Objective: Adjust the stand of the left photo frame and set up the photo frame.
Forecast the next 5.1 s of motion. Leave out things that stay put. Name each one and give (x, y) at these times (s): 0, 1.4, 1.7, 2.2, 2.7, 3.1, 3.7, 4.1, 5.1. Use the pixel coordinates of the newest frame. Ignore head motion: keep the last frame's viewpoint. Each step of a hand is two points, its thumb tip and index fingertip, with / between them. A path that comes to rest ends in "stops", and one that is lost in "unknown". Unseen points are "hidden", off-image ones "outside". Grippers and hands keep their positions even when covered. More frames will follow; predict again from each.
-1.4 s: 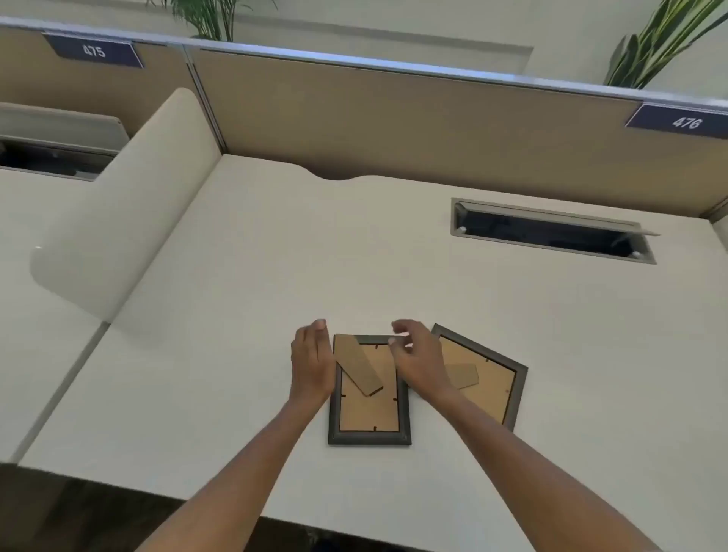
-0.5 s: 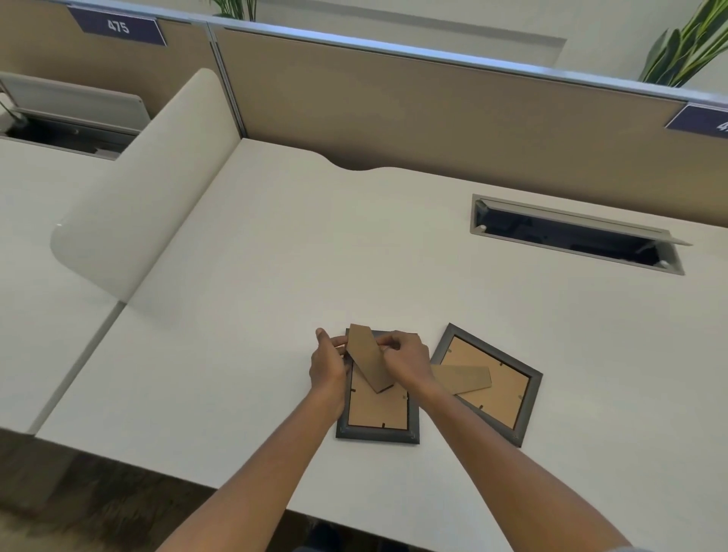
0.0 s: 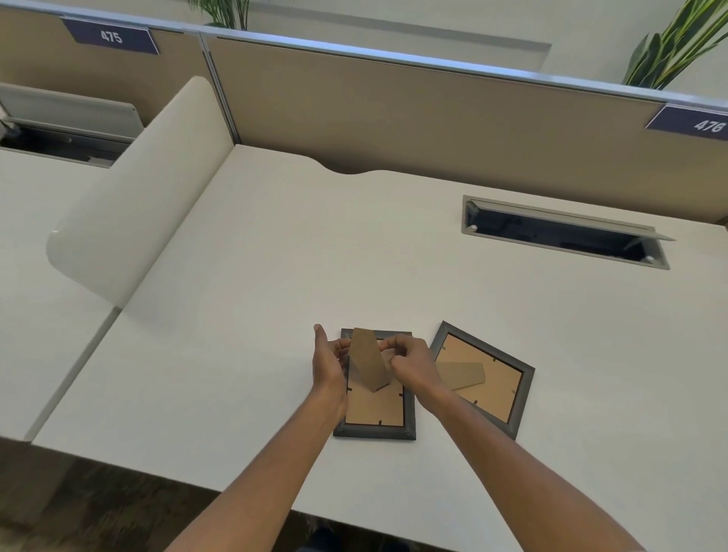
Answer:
dark photo frame with teal donut picture: (377, 386) (363, 379) (353, 376) (351, 372) (351, 348) (352, 334) (350, 321) (347, 314) (344, 319)
left hand: (320, 326)/(358, 345) (310, 341)/(335, 364) (301, 339)/(313, 363) (315, 358)/(325, 355) (312, 334)/(312, 332) (312, 318)/(309, 324) (301, 315)/(306, 335) (297, 303)/(305, 337) (280, 329)/(296, 337)
right hand: (392, 361)/(375, 350) (409, 384)/(396, 387) (397, 371)/(395, 374) (395, 374)/(388, 361) (398, 356)/(390, 341) (392, 349)/(391, 328) (391, 328)/(389, 314) (383, 319)/(387, 309) (407, 336)/(403, 327)

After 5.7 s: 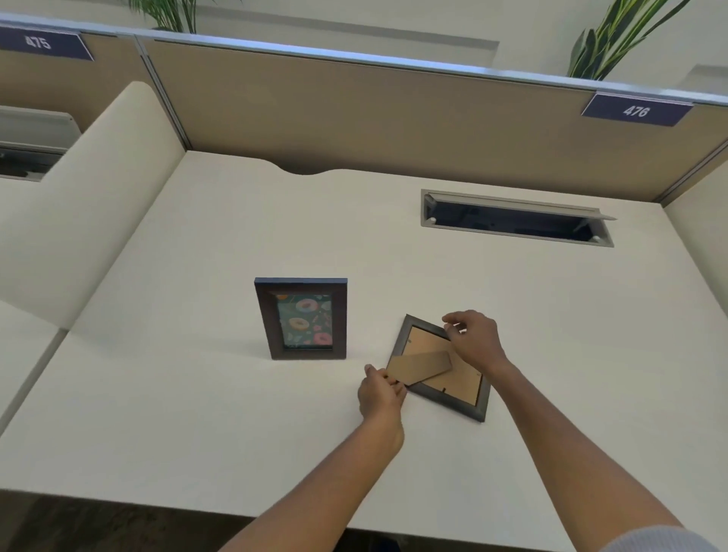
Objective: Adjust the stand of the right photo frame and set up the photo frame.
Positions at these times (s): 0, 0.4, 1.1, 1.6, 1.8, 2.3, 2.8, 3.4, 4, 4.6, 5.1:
dark photo frame with yellow emoji picture: (442, 366) (444, 366) (436, 365) (422, 368) (422, 368) (423, 368) (424, 369) (422, 370) (422, 360) (427, 330) (422, 321)
left hand: (370, 366)/(392, 373) (390, 374)/(405, 381) (372, 329)/(390, 348) (363, 319)/(378, 339) (368, 324)/(389, 342) (365, 323)/(396, 336) (367, 321)/(402, 341) (386, 361)/(388, 374) (382, 353)/(396, 344) (377, 323)/(388, 326) (370, 313)/(381, 318)
right hand: (450, 326)/(444, 321) (445, 331)/(436, 333) (473, 353)/(466, 360) (463, 372)/(456, 375) (448, 352)/(446, 344) (430, 350)/(415, 338) (434, 352)/(424, 342) (461, 372)/(449, 366) (463, 366)/(453, 353) (459, 345)/(458, 327) (456, 325)/(452, 317)

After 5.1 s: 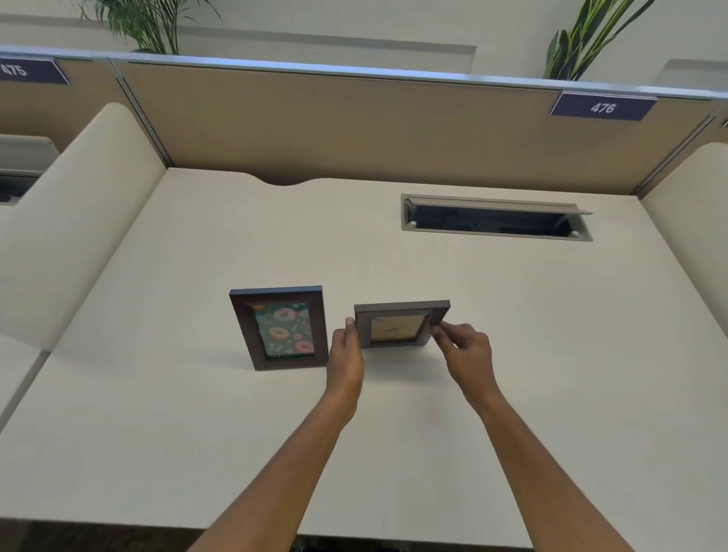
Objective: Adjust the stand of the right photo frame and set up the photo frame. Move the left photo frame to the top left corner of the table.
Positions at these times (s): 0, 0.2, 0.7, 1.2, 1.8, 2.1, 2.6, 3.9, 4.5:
dark photo frame with teal donut picture: (282, 329) (282, 329) (282, 329) (282, 329) (282, 329) (282, 329) (282, 329) (276, 310) (234, 248)
left hand: (348, 319)/(361, 324) (350, 314)/(364, 333) (347, 313)/(360, 327) (346, 315)/(366, 312) (335, 309)/(346, 313) (354, 342)/(344, 335) (278, 254)/(288, 231) (226, 315)/(242, 313) (186, 259)/(204, 260)
right hand: (434, 327)/(430, 318) (433, 321)/(428, 315) (430, 314)/(429, 316) (427, 320)/(424, 326) (421, 325)/(419, 328) (430, 309)/(435, 306) (391, 234)/(388, 222) (308, 317)/(305, 307) (264, 246)/(256, 245)

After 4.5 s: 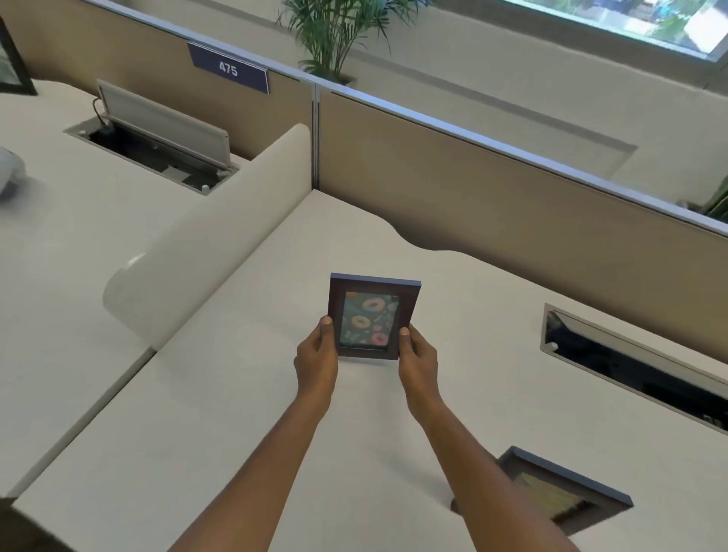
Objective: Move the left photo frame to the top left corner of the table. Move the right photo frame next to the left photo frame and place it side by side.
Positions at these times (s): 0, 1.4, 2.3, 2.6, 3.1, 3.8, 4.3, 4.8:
dark photo frame with teal donut picture: (371, 318) (351, 241) stops
dark photo frame with yellow emoji picture: (548, 495) (548, 495) (548, 495) (548, 495) (548, 495) (537, 504) (544, 505) (516, 436)
left hand: (324, 317)/(335, 318) (315, 242)/(324, 253) (349, 312)/(340, 302) (413, 422)/(407, 388) (445, 499)/(450, 459) (462, 499)/(476, 488) (476, 493)/(486, 472) (452, 431)/(458, 413)
right hand: (404, 329)/(392, 320) (379, 257)/(372, 255) (393, 322)/(395, 315) (420, 456)/(422, 425) outside (567, 546)/(558, 514) (574, 532)/(560, 502) (546, 459)/(534, 436)

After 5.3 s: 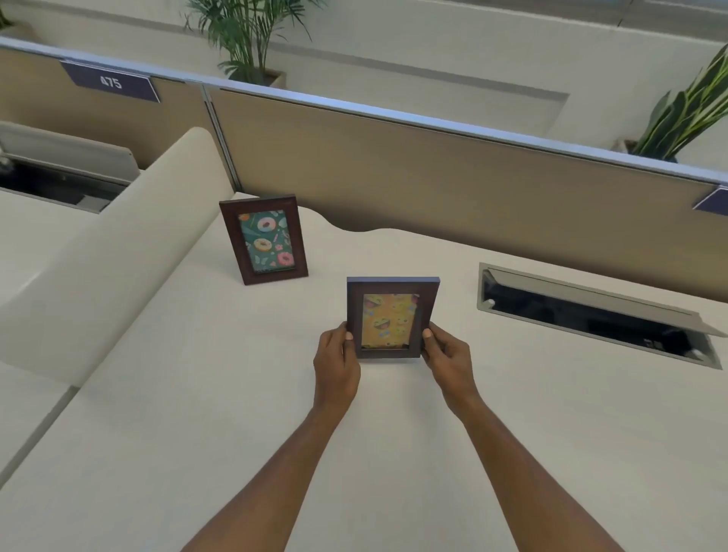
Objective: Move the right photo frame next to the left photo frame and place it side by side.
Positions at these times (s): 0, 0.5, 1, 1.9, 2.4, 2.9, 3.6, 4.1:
dark photo frame with yellow emoji picture: (390, 319) (358, 257) (344, 239) stops
left hand: (343, 335)/(345, 323) (320, 274)/(320, 266) (310, 258)/(309, 253) (343, 293)/(316, 283) stops
right hand: (427, 332)/(420, 320) (392, 269)/(383, 262) (376, 249)/(369, 244) (368, 264)/(371, 257) (366, 262)/(371, 256) (365, 262)/(371, 256) (364, 275)/(371, 259) (364, 277)/(374, 263)

